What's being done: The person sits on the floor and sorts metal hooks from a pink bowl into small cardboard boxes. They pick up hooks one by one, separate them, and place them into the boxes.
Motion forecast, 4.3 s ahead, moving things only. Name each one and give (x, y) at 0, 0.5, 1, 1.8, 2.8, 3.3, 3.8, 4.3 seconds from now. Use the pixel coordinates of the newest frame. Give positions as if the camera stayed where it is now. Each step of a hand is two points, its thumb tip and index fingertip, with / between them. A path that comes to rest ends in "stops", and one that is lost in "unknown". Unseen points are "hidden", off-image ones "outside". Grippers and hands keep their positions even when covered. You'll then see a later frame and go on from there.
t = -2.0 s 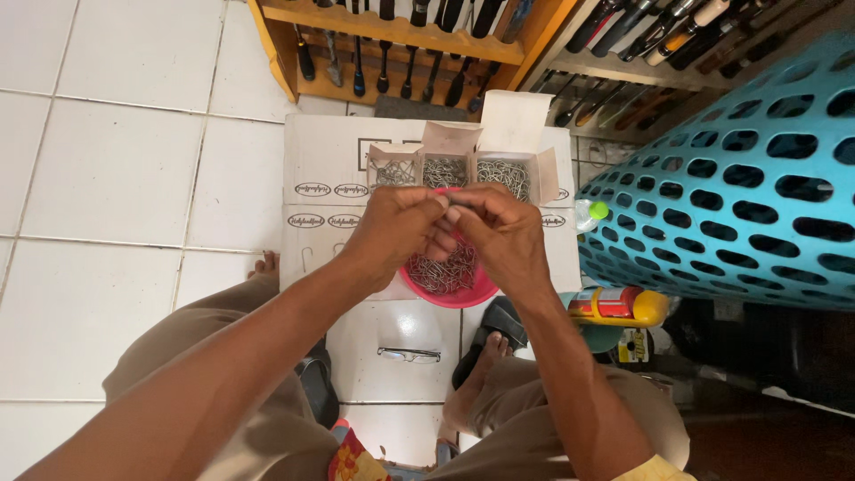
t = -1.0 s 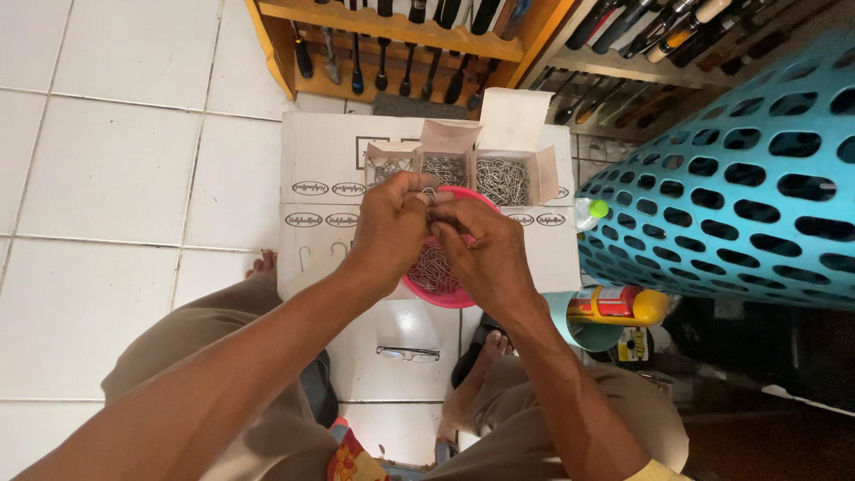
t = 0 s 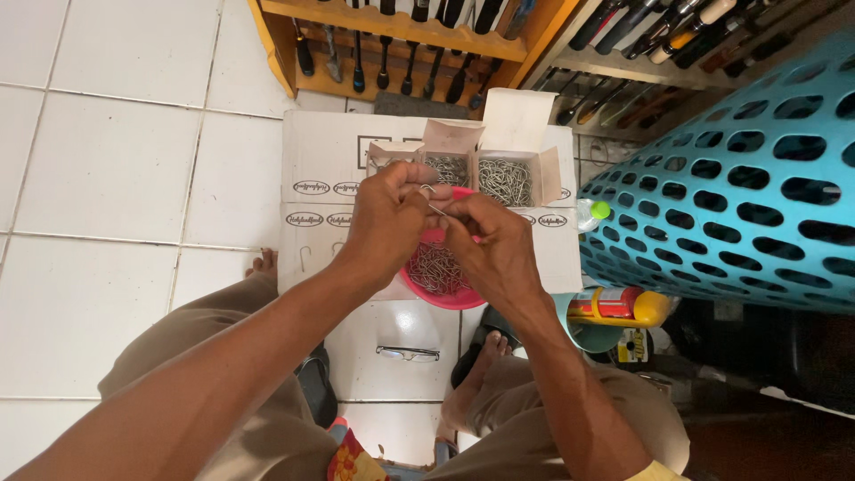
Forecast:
silver metal fishing hook: (425, 192) (430, 190) (431, 195) (401, 194) (421, 236) (408, 252) hidden hidden
large silver fishing hook: (437, 208) (442, 209) (440, 197) (477, 164) hidden hidden hidden hidden
left hand: (420, 193)/(437, 177) (420, 192)/(438, 174) (423, 184)/(431, 168) (386, 170)/(403, 160) (414, 204)/(428, 196) (393, 230)/(406, 222) (420, 231)/(428, 227) (436, 229)/(440, 231)
right hand: (443, 221)/(440, 217) (450, 220)/(444, 215) (444, 210)/(437, 207) (470, 172)/(474, 160) (432, 255)/(435, 253) (456, 233)/(452, 233) (453, 231)/(443, 219) (450, 244)/(436, 227)

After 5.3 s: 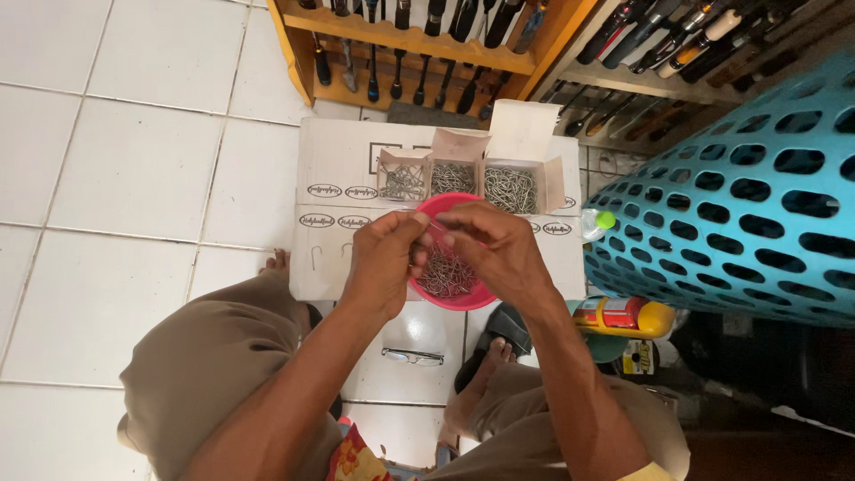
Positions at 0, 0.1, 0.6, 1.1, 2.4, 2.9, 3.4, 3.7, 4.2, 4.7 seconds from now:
silver metal fishing hook: hidden hidden (400, 229) (355, 228) (392, 251) (399, 260) (399, 242) (392, 235) (372, 228) (369, 226)
silver metal fishing hook: (437, 230) (436, 229) (413, 231) (416, 180) hidden hidden hidden hidden hidden hidden
small silver fishing hook: hidden hidden hidden hidden hidden (429, 237) (418, 244) (409, 246) (436, 192) (418, 175)
left hand: (424, 219)/(429, 224) (427, 219)/(432, 227) (392, 229)/(406, 206) (336, 212)/(347, 192) (376, 231)/(393, 225) (389, 240)/(404, 237) (398, 236)/(409, 228) (402, 239)/(402, 228) (371, 228)/(381, 221) (367, 225)/(377, 220)
right hand: (442, 238)/(435, 217) (437, 233)/(431, 219) (431, 231)/(420, 222) (428, 189)/(414, 181) (432, 258)/(430, 251) (434, 234)/(428, 225) (424, 245)/(417, 233) (419, 252)/(416, 243) (438, 194)/(435, 193) (424, 184)/(417, 179)

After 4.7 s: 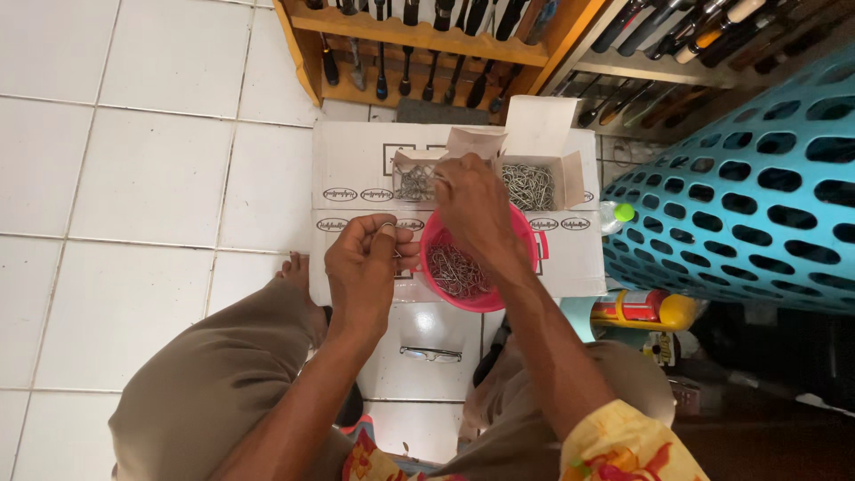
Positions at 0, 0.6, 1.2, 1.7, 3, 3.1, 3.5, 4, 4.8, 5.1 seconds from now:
silver metal fishing hook: (390, 231) (412, 238) (422, 251) (441, 251) (412, 231) (412, 231) (401, 234) (390, 229) (410, 234) (415, 236)
small silver fishing hook: hidden hidden hidden (450, 245) (422, 240) (421, 240) (448, 208) (430, 175) hidden hidden
left hand: (389, 231)/(397, 224) (411, 237)/(421, 230) (421, 242)/(430, 237) (451, 254)/(453, 246) (394, 224)/(419, 223) (393, 223)/(418, 222) (397, 231)/(405, 218) (388, 231)/(395, 216) (408, 233)/(416, 221) (412, 235)/(423, 225)
right hand: (441, 185)/(434, 181) (476, 256)/(472, 245) (475, 247)/(465, 244) (457, 242)/(447, 231) (430, 249)/(442, 262) (434, 248)/(445, 262) (455, 211)/(457, 216) (436, 184)/(439, 187) (461, 271)/(461, 268) (457, 256)/(455, 257)

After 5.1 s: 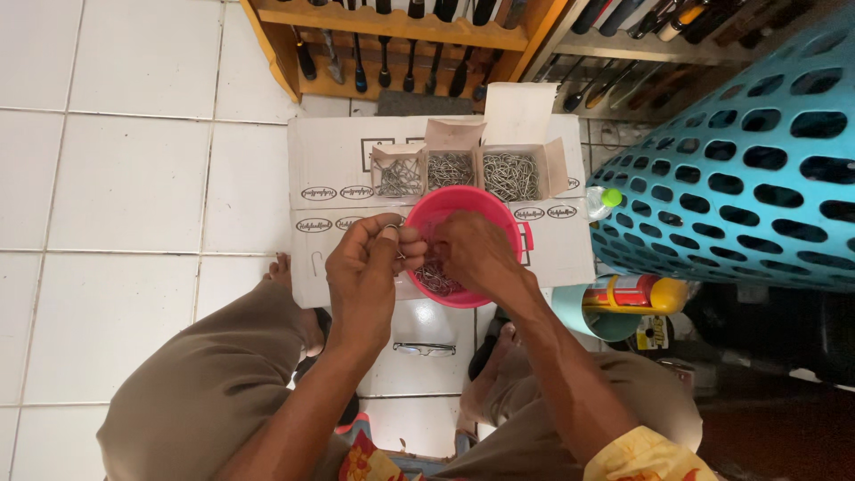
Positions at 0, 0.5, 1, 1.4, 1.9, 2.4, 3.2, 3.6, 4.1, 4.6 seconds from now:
silver metal fishing hook: (393, 234) (396, 234) (399, 234) (387, 245) (367, 238) (365, 234) (385, 240) (395, 244) (407, 251) hidden
small silver fishing hook: hidden (428, 235) (411, 240) (415, 225) (432, 182) (409, 169) hidden hidden hidden hidden
left hand: (390, 233)/(402, 222) (417, 235)/(423, 228) (395, 228)/(399, 231) (367, 218)/(392, 217) (344, 218)/(364, 208) (339, 217)/(362, 205) (360, 217)/(386, 209) (371, 220)/(399, 214) (393, 225)/(415, 222) (423, 245)/(433, 240)
right hand: (441, 250)/(439, 252) (429, 240)/(418, 233) (422, 249)/(413, 238) (419, 229)/(415, 228) (439, 186)/(431, 187) (413, 183)/(418, 177) (442, 245)/(439, 243) (444, 255)/(439, 250) (463, 249)/(462, 246) (465, 249)/(451, 243)

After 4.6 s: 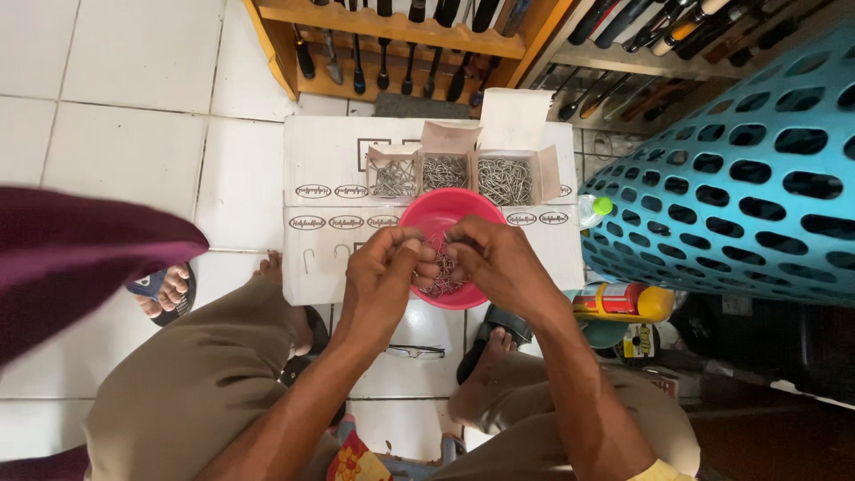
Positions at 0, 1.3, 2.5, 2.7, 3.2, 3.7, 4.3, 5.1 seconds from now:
large silver fishing hook: (442, 250) (411, 243) (477, 172) hidden hidden hidden hidden hidden
left hand: (414, 244)/(424, 239) (384, 224)/(411, 226) (377, 229)/(405, 228) (370, 227)/(400, 224) (383, 230)/(407, 226) (391, 228)/(416, 225) (396, 227)/(416, 224) (448, 254)/(449, 241)
right hand: (456, 249)/(442, 244) (424, 260)/(420, 260) (478, 183)/(479, 185) (472, 185)/(474, 179) (455, 264)/(451, 249) (451, 261)/(456, 268) (470, 237)/(456, 229) (466, 238)/(457, 225)

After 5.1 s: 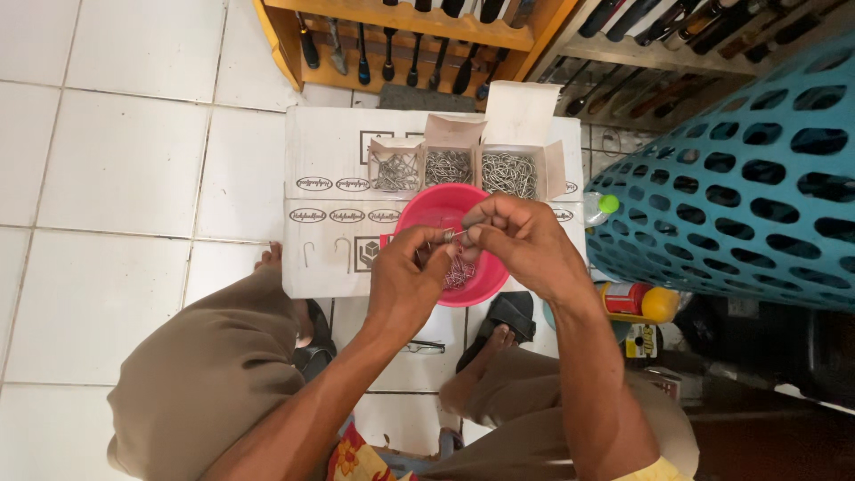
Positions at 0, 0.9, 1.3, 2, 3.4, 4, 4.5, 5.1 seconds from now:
left hand: (449, 251)/(450, 238) (432, 237)/(448, 241) (434, 232)/(446, 240) (416, 227)/(435, 224) (379, 190)/(389, 192) (372, 169)/(378, 168) (372, 168)/(379, 166) (459, 214)/(473, 214)
right hand: (467, 235)/(458, 221) (482, 242)/(472, 238) (447, 249)/(436, 249) (458, 241)/(451, 236) (449, 241)/(442, 233) (446, 276)/(435, 257) (451, 270)/(444, 265) (470, 216)/(462, 219)

